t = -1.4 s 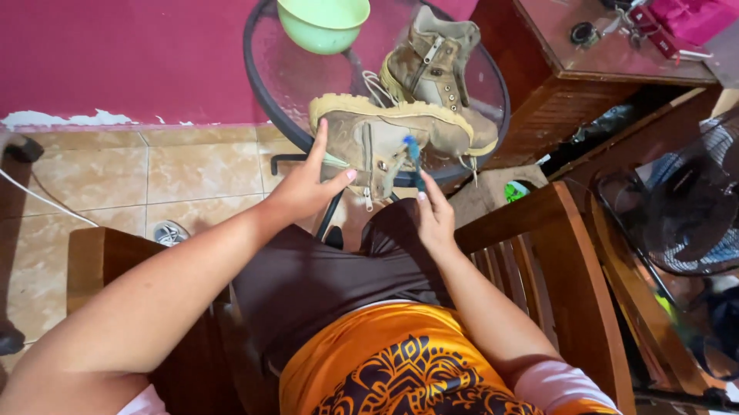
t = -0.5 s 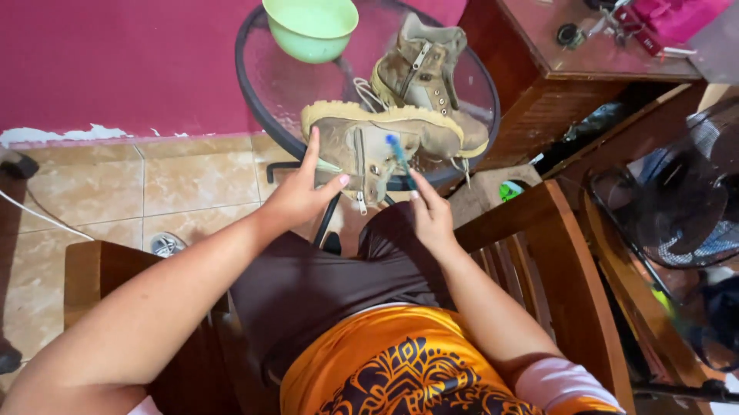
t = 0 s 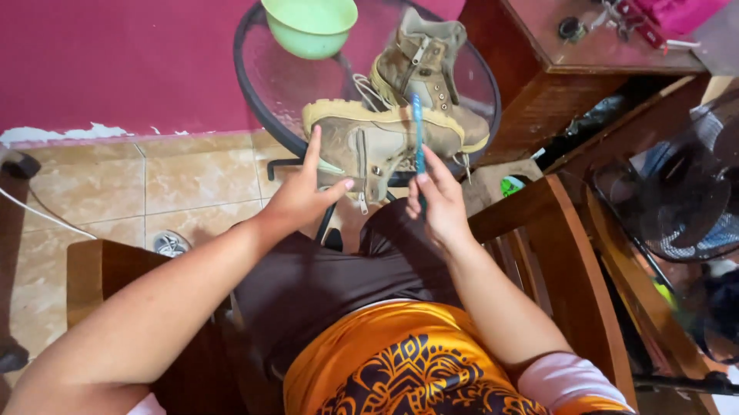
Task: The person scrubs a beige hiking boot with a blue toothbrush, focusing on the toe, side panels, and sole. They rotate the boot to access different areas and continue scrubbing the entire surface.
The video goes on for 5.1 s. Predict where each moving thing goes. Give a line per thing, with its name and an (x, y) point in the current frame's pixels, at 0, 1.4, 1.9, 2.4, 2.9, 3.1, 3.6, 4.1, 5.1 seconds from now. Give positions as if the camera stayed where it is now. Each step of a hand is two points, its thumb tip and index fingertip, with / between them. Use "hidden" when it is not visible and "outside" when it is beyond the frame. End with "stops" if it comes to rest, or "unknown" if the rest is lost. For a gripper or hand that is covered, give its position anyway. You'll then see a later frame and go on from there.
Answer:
blue toothbrush: (418, 136) (361, 109) (338, 112) (360, 95) (371, 118) (379, 121) (445, 106) (447, 132) (445, 130)
left hand: (355, 187)/(319, 124) (356, 190)/(335, 130) (351, 176)/(309, 137) (343, 171)/(310, 142) (341, 171)/(310, 140) (341, 171)/(309, 132) (348, 173)/(336, 131) (351, 184)/(338, 137) (350, 185)/(336, 138)
right hand: (422, 176)/(423, 145) (405, 143)/(386, 124) (382, 142)/(354, 129) (397, 121)/(372, 112) (403, 132)/(375, 123) (408, 133)/(384, 125) (481, 140)/(454, 113) (485, 169)/(461, 139) (472, 170)/(455, 138)

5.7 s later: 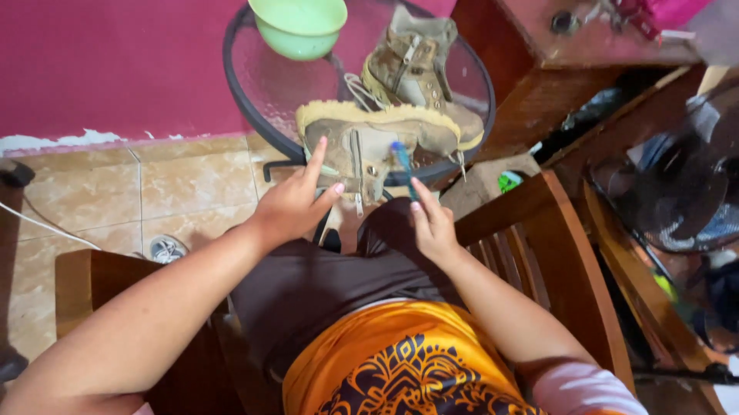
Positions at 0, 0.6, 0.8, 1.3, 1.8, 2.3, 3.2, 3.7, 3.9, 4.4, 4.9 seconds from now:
blue toothbrush: (406, 168) (379, 199) (387, 207) (382, 190) (426, 160) (401, 150) (457, 148) (425, 157) (427, 148) (399, 157) (466, 127)
right hand: (417, 209)/(411, 183) (392, 229)/(379, 220) (397, 234)/(382, 226) (398, 212)/(386, 200) (434, 193)/(427, 177) (420, 188)/(411, 159) (458, 188)/(459, 161) (434, 198)/(431, 173) (433, 188)/(431, 165) (418, 197)/(409, 176) (468, 166)/(458, 151)

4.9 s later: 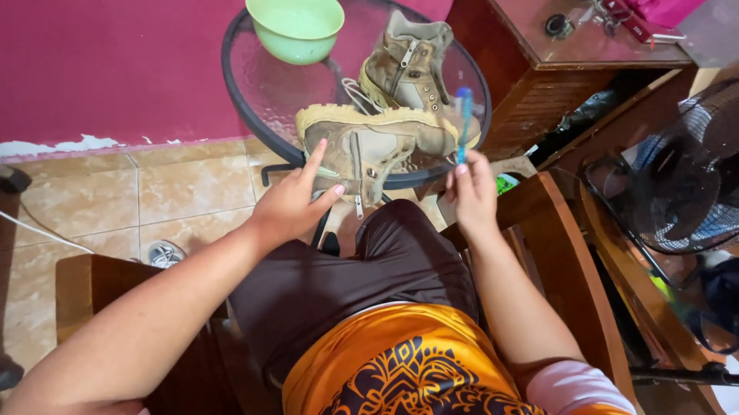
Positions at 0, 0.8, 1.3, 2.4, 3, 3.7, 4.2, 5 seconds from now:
beige hiking boot: (369, 148) (361, 134) (357, 134) (330, 140) (335, 143) (337, 138) (337, 140) (340, 145)
blue toothbrush: (464, 127) (454, 100) (447, 100) (353, 181) (401, 147) (355, 162) (345, 143) (336, 126)
left hand: (342, 190)/(324, 140) (308, 144)/(281, 87) (327, 166)/(305, 98) (300, 136)/(254, 109) (300, 138)/(269, 120) (298, 133)/(277, 122) (285, 126)/(280, 119) (285, 131)/(281, 123)
right hand: (466, 165)/(456, 150) (425, 141)/(440, 128) (430, 134)/(440, 147) (393, 216)/(371, 196) (422, 182)/(410, 159) (394, 191)/(372, 177) (383, 167)/(362, 155) (388, 160)/(366, 142)

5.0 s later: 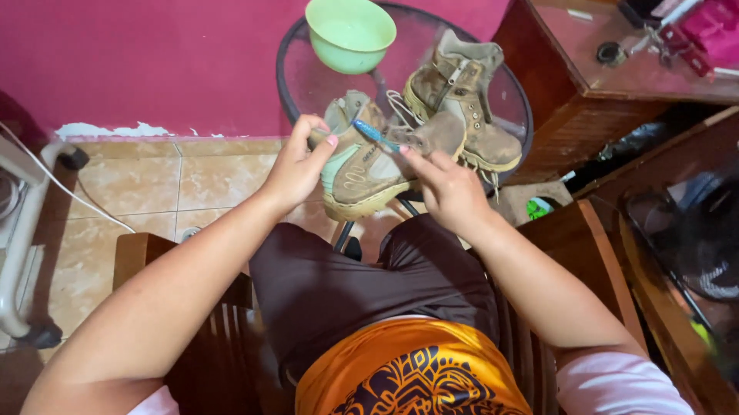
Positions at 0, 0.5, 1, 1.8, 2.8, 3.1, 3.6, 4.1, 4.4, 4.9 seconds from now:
blue toothbrush: (379, 137) (430, 139) (421, 156) (442, 185) (413, 198) (459, 181) (459, 163) (448, 163) (462, 160) (493, 176)
left hand: (331, 138)/(328, 129) (347, 156)/(321, 139) (350, 160)/(318, 140) (351, 158)/(320, 133) (349, 150)/(319, 109) (341, 143)/(317, 99) (333, 142)/(311, 87) (339, 154)/(321, 98) (340, 150)/(321, 92) (336, 146)/(335, 95)
right hand: (426, 174)/(406, 155) (444, 185)/(436, 155) (453, 201)/(437, 180) (471, 220)/(458, 202) (448, 232)/(436, 215) (473, 217)/(469, 197) (489, 202)/(474, 180) (488, 192)/(472, 177) (501, 193)/(483, 175) (515, 216)/(505, 192)

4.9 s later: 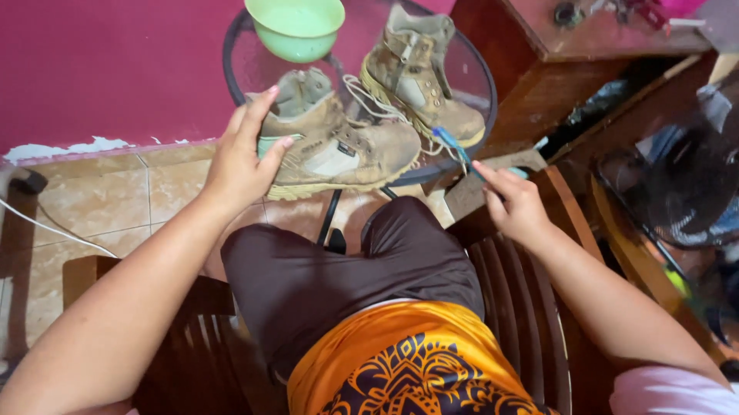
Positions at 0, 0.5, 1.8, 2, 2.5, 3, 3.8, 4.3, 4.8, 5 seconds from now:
beige hiking boot: (330, 143) (324, 140) (359, 169) (362, 173) (356, 169) (343, 163) (342, 161) (339, 161) (366, 187) (385, 214)
blue toothbrush: (458, 151) (420, 162) (410, 175) (447, 147) (434, 164) (431, 167) (455, 158) (451, 166) (439, 168) (427, 165)
left hand: (289, 141)/(277, 87) (294, 157)/(261, 86) (316, 186)/(307, 175) (317, 193)/(313, 184) (310, 173)/(301, 160) (300, 173)/(281, 137) (304, 167)/(296, 128) (296, 167)/(282, 136) (313, 171)/(297, 161) (336, 192)/(322, 172)
right hand: (484, 189)/(472, 166) (456, 194)/(442, 178) (460, 203)/(440, 187) (479, 182)/(463, 163) (470, 195)/(455, 177) (474, 197)/(454, 180) (486, 184)/(472, 167) (486, 190)/(471, 173) (457, 199)/(444, 194) (448, 219)/(417, 207)

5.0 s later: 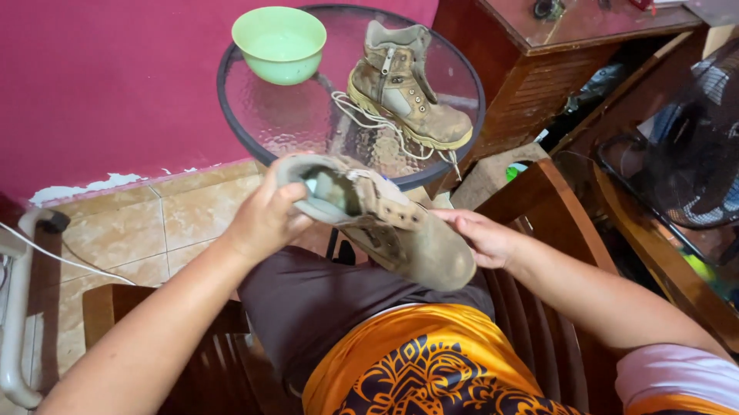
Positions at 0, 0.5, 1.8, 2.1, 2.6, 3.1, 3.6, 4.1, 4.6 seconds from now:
beige hiking boot: (379, 221) (347, 153) (316, 138) (313, 138) (310, 138) (310, 136) (302, 132) (307, 141) (311, 144)
blue toothbrush: (417, 170) (384, 165) (348, 151) (349, 118) (339, 112) (359, 119) (364, 142) (350, 157) (392, 125)
left hand: (329, 206)/(312, 188) (388, 238)/(337, 163) (301, 211)/(295, 144) (300, 207)/(296, 147) (299, 203)/(297, 151) (293, 202)/(295, 154) (294, 200)/(287, 153) (271, 205)/(274, 158) (265, 213)/(273, 167)
right hand: (441, 221)/(412, 212) (379, 193)/(375, 199) (393, 168)/(373, 149) (395, 127)/(372, 114) (383, 115)/(367, 105) (399, 137)/(375, 122) (388, 174)/(375, 155) (379, 182)/(367, 169) (409, 167)/(400, 141)

